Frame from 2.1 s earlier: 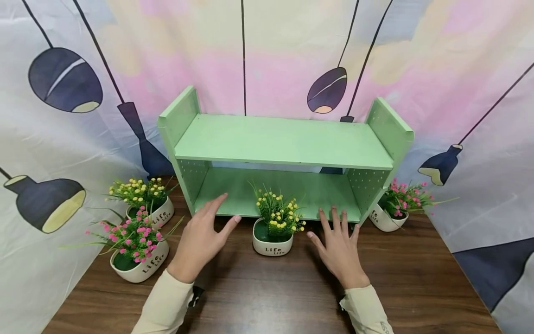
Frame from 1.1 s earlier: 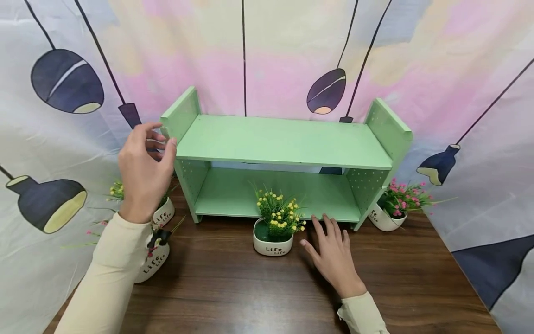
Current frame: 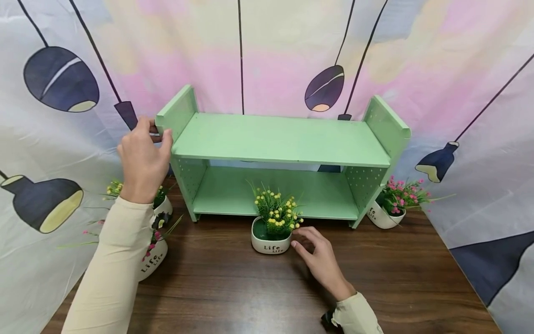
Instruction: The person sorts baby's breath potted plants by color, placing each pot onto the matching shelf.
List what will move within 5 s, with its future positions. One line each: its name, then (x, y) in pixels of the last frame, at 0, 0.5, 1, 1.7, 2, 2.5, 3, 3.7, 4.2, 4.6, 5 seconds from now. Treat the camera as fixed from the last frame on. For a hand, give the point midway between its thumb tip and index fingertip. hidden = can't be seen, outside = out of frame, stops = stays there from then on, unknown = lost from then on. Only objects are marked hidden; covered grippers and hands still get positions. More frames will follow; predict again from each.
white pot with yellow flowers: (273, 225) (273, 225) (273, 225) (272, 225) (275, 226) (282, 218) (294, 208) (320, 184) (329, 167) (336, 149) (341, 134)
right hand: (285, 239) (280, 242) (278, 241) (275, 244) (278, 244) (287, 240) (299, 236) (323, 214) (335, 196) (343, 180) (348, 161)

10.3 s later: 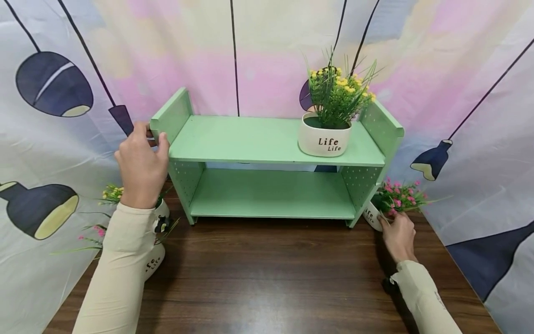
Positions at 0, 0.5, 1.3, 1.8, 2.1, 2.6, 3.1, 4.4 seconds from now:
white pot with pink flowers: (389, 204) (389, 214) (385, 233) (364, 243) (357, 242) (355, 240) (346, 233) (321, 195)
right hand: (378, 221) (384, 235) (380, 249) (363, 253) (357, 255) (353, 252) (345, 246) (320, 208)

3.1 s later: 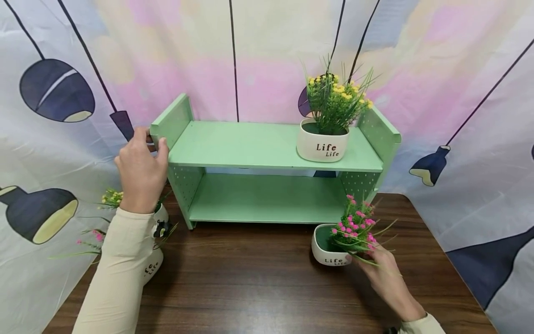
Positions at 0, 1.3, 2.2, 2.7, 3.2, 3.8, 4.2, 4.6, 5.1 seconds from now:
white pot with pink flowers: (344, 238) (319, 199) (317, 197) stops
right hand: (344, 251) (318, 212) (319, 212) (318, 212) (316, 209) (332, 208) (374, 183) (386, 148) (380, 145)

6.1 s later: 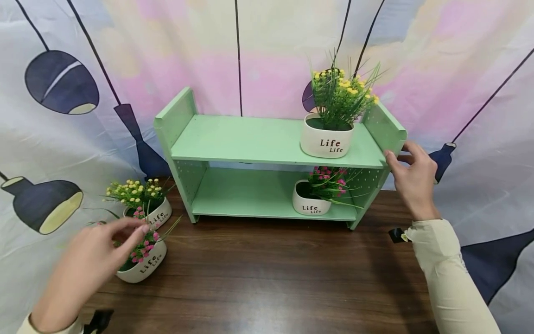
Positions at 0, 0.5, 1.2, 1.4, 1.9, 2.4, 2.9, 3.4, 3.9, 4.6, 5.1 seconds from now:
white pot with pink flowers: (142, 252) (142, 252) (140, 247) (142, 247) (155, 246) (173, 242) (189, 236) (195, 233) (208, 227) (227, 204) (244, 194)
left hand: (141, 228) (114, 255) (127, 271) (128, 269) (140, 269) (155, 267) (168, 259) (179, 253) (189, 246) (207, 220) (222, 207)

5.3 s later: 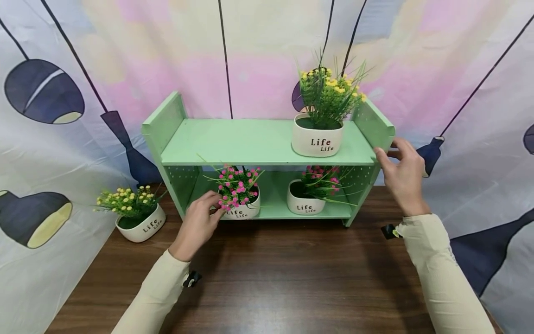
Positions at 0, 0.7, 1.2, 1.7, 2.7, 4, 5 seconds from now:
left hand: (219, 207) (222, 204) (223, 202) (224, 200) (216, 204) (130, 229) (132, 239)

